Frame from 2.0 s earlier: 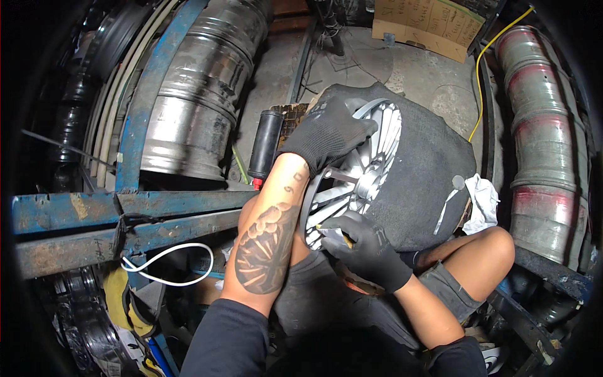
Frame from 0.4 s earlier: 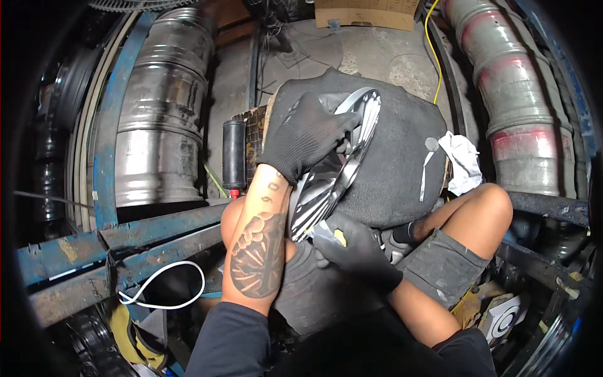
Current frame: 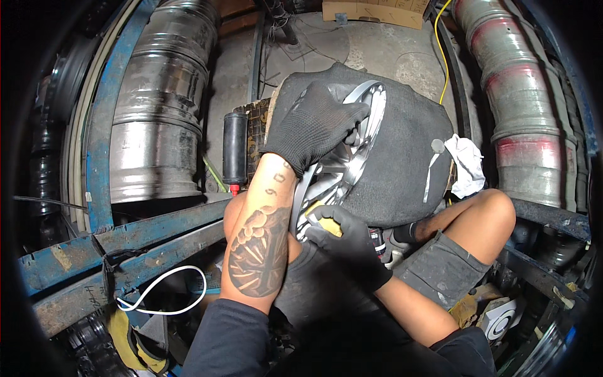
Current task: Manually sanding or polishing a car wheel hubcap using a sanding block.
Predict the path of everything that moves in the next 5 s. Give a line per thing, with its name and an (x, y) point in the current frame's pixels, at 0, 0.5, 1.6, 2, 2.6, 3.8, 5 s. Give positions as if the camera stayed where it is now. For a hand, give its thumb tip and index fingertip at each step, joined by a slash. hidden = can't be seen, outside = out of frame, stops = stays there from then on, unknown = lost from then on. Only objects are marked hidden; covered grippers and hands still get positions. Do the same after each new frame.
yellow and gray sanding block: (324, 222) (321, 225) (319, 226) (327, 238) (321, 221) (314, 211) (312, 245)
left hand: (365, 109)/(337, 114) (360, 112)/(334, 106) (363, 113)/(352, 119) (366, 114)/(363, 110) (359, 110)/(353, 111) (358, 100)/(357, 109) (340, 105)/(336, 99)
right hand: (310, 229)/(314, 224) (309, 225)/(305, 231) (308, 241)/(303, 228) (317, 245)/(318, 235) (313, 226)/(306, 227) (322, 233)/(307, 211) (318, 255)/(312, 246)

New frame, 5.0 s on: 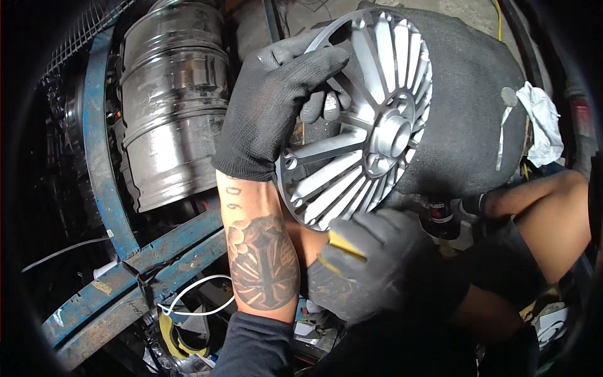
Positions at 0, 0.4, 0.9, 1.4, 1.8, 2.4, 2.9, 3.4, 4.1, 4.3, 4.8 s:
silver multi-spoke hubcap: (369, 127) (369, 116) (360, 129) (374, 153) (383, 149) (360, 150) (367, 136) (379, 122) (357, 137) (355, 137) (349, 135)
yellow and gray sanding block: (341, 249) (352, 234) (346, 219) (343, 222) (350, 224) (360, 243) (378, 208) (366, 186) (381, 181) (372, 191) (367, 160)
left hand: (340, 57)/(342, 48) (319, 54)/(324, 44) (334, 61)/(347, 59) (376, 77)/(386, 66) (381, 75)/(382, 66) (351, 51)/(364, 67) (354, 42)/(362, 51) (375, 49)/(370, 63) (354, 38)/(333, 53) (357, 34)/(358, 68) (334, 11)/(347, 41)
right hand: (347, 262)/(341, 249) (352, 249)/(349, 238) (337, 233)/(336, 213) (334, 240)/(340, 231) (335, 230)/(344, 238) (351, 254)/(355, 251) (370, 213)/(370, 192) (365, 210)/(357, 186) (399, 191)/(366, 171) (400, 204)/(363, 183) (406, 182)/(359, 159)

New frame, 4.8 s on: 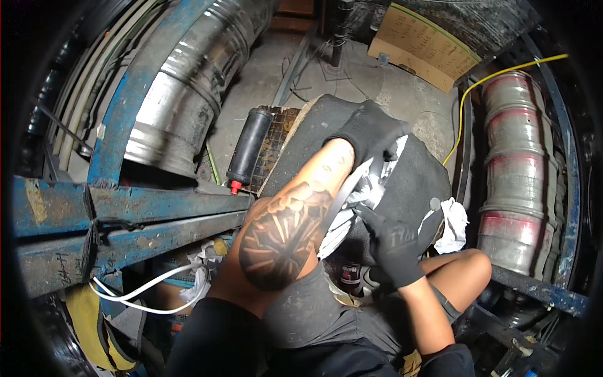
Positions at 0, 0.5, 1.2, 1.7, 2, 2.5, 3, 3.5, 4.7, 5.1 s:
silver multi-spoke hubcap: (364, 192) (378, 186) (381, 180) (379, 182) (374, 183) (380, 186) (406, 186) (387, 176) (398, 183) (391, 182)
yellow and gray sanding block: (361, 212) (378, 211) (373, 204) (366, 216) (376, 212) (368, 217) (441, 205) (435, 196) (439, 165) (421, 172)
left hand: (407, 130)/(396, 145) (424, 130)/(418, 141) (415, 130)/(412, 140) (421, 127)/(416, 141) (422, 131)/(418, 143) (426, 135)/(421, 145) (448, 134)/(445, 124) (361, 188)/(364, 150) (381, 165)/(384, 133) (394, 152)/(395, 124)
right hand: (377, 234)/(360, 209) (386, 222)/(375, 200) (379, 214)/(372, 196) (373, 224)/(361, 200) (383, 228)/(369, 206) (380, 227)/(374, 209) (428, 219)/(424, 197) (437, 203)/(429, 190) (431, 179)/(435, 165) (416, 188)/(414, 171)

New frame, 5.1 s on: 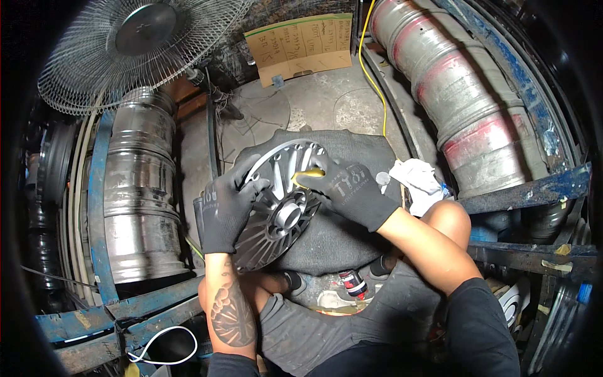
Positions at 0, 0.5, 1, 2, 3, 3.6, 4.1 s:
silver multi-spoke hubcap: (281, 207) (278, 204) (275, 203) (255, 211) (269, 201) (274, 197) (283, 196)
yellow and gray sanding block: (309, 176) (302, 161) (302, 187) (284, 203) (298, 172) (311, 160) (313, 173)
left hand: (263, 183)/(254, 159) (265, 175)/(259, 152) (273, 166)/(269, 149) (210, 202)/(211, 202) (257, 161)/(250, 160) (262, 148)/(253, 162) (277, 147)/(258, 157)
right hand: (315, 192)/(301, 180) (311, 177)/(294, 168) (322, 177)/(301, 179) (294, 217)/(277, 198) (293, 188)/(286, 180) (298, 178)/(293, 173) (302, 176)/(302, 171)

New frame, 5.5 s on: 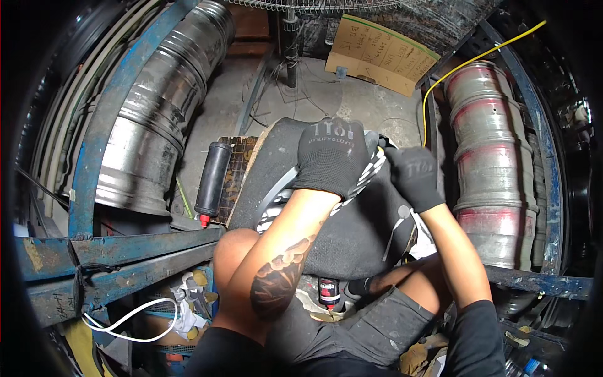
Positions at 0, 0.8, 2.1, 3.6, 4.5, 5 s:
silver multi-spoke hubcap: (347, 193) (327, 191) (354, 185) (335, 177) (343, 170) (343, 174)
yellow and gray sanding block: (383, 148) (399, 163) (443, 148) (376, 173) (381, 166) (382, 167)
left hand: (377, 140)/(352, 132) (381, 153)/(367, 148) (384, 128)/(370, 132) (343, 132)/(321, 132) (355, 133)/(332, 125) (358, 143)/(332, 129)
right hand: (392, 162)/(381, 143) (396, 180)/(388, 159) (425, 156)/(429, 136) (383, 179)/(379, 167) (379, 169)/(380, 158) (381, 171)/(380, 161)

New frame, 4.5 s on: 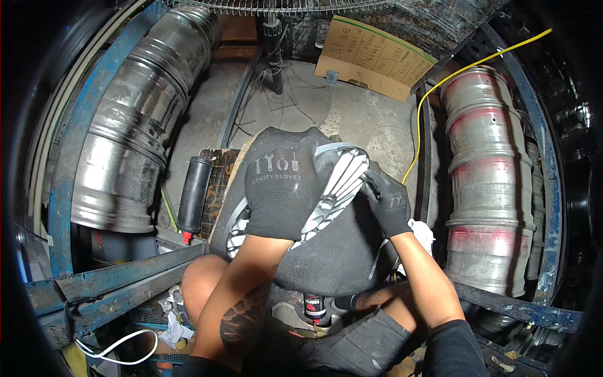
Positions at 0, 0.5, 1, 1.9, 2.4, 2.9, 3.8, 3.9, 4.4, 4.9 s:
yellow and gray sanding block: (367, 183) (369, 184) (365, 185) (367, 187) (370, 187) (368, 185) (390, 200) (375, 194) (362, 185) (364, 180)
left hand: (332, 157)/(307, 146) (336, 166)/(308, 149) (331, 171)/(300, 164) (327, 166)/(313, 164) (334, 167)/(310, 158) (324, 169)/(311, 164) unknown
right hand: (365, 186)/(367, 174) (367, 188)/(367, 178) (367, 190)/(364, 177) (368, 192)/(366, 180) (369, 193)/(366, 181) (368, 186)/(363, 174) (385, 205)/(383, 197) (378, 200)/(375, 189) (364, 193)/(358, 178) (359, 191)/(357, 183)

